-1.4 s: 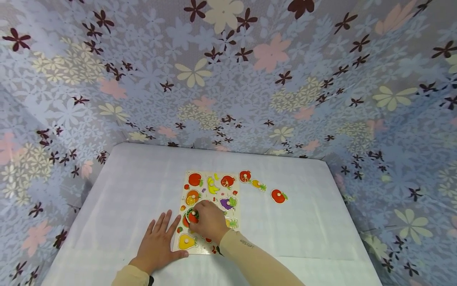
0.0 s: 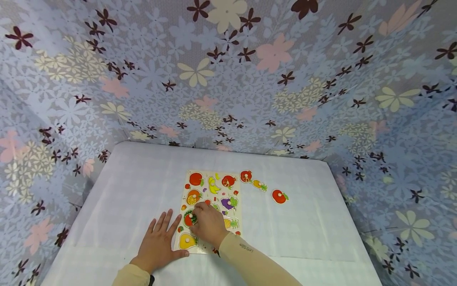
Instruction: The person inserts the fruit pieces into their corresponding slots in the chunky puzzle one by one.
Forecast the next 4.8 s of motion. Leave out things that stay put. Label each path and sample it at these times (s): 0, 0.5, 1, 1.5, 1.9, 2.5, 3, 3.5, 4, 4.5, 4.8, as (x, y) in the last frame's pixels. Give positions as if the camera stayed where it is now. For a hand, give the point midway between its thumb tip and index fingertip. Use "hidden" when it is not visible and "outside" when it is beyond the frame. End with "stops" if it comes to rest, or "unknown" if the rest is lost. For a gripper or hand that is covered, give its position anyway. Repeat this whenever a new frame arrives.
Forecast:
right hand: (197, 219) (198, 220) (199, 219) (202, 218) (211, 215) (232, 207) (259, 208) (271, 203) (265, 187) stops

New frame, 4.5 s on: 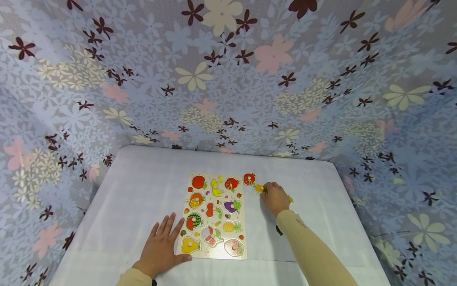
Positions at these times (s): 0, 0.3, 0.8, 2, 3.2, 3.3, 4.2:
pineapple puzzle piece: (261, 189) (261, 189) (261, 190) (258, 201) stops
right hand: (268, 191) (268, 190) (268, 191) (261, 203) stops

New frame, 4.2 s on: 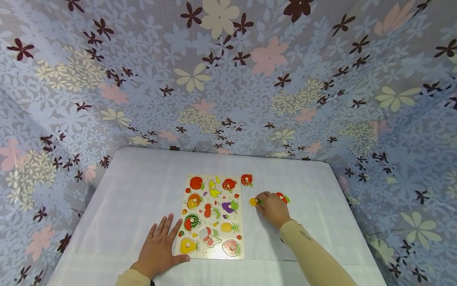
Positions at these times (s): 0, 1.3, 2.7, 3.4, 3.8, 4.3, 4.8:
pineapple puzzle piece: (256, 202) (250, 208) (228, 227) stops
right hand: (262, 203) (253, 209) (236, 226) (237, 224) (250, 217) (270, 210) (283, 201)

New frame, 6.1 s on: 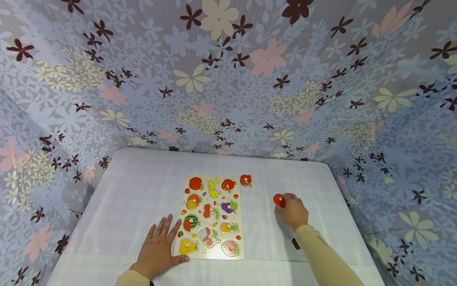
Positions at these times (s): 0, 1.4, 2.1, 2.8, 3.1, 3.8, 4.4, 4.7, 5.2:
red apple puzzle piece: (280, 200) (280, 201) (280, 201) (268, 194) (251, 190) (218, 185) (203, 183) stops
right hand: (284, 201) (284, 202) (284, 202) (272, 196) (255, 191) (223, 187) (209, 184) stops

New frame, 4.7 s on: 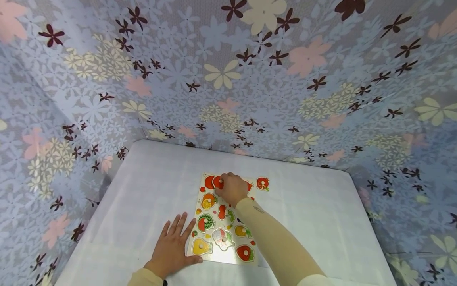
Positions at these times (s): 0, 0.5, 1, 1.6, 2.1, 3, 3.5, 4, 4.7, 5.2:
right hand: (225, 184) (223, 183) (220, 183) (220, 184) (232, 182) (270, 184) (271, 186) (267, 184) stops

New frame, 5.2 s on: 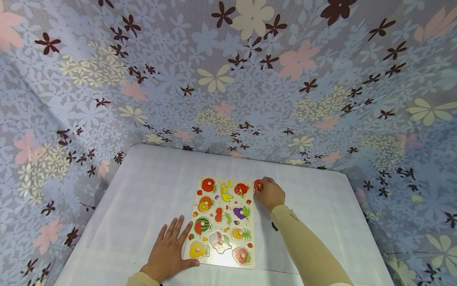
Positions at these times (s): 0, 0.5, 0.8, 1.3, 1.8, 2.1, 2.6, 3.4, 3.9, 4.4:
pomegranate puzzle piece: (259, 186) (259, 186) (260, 185) (261, 186) (249, 189) (244, 189) stops
right hand: (263, 186) (263, 186) (265, 186) (265, 187) (253, 190) (248, 189) stops

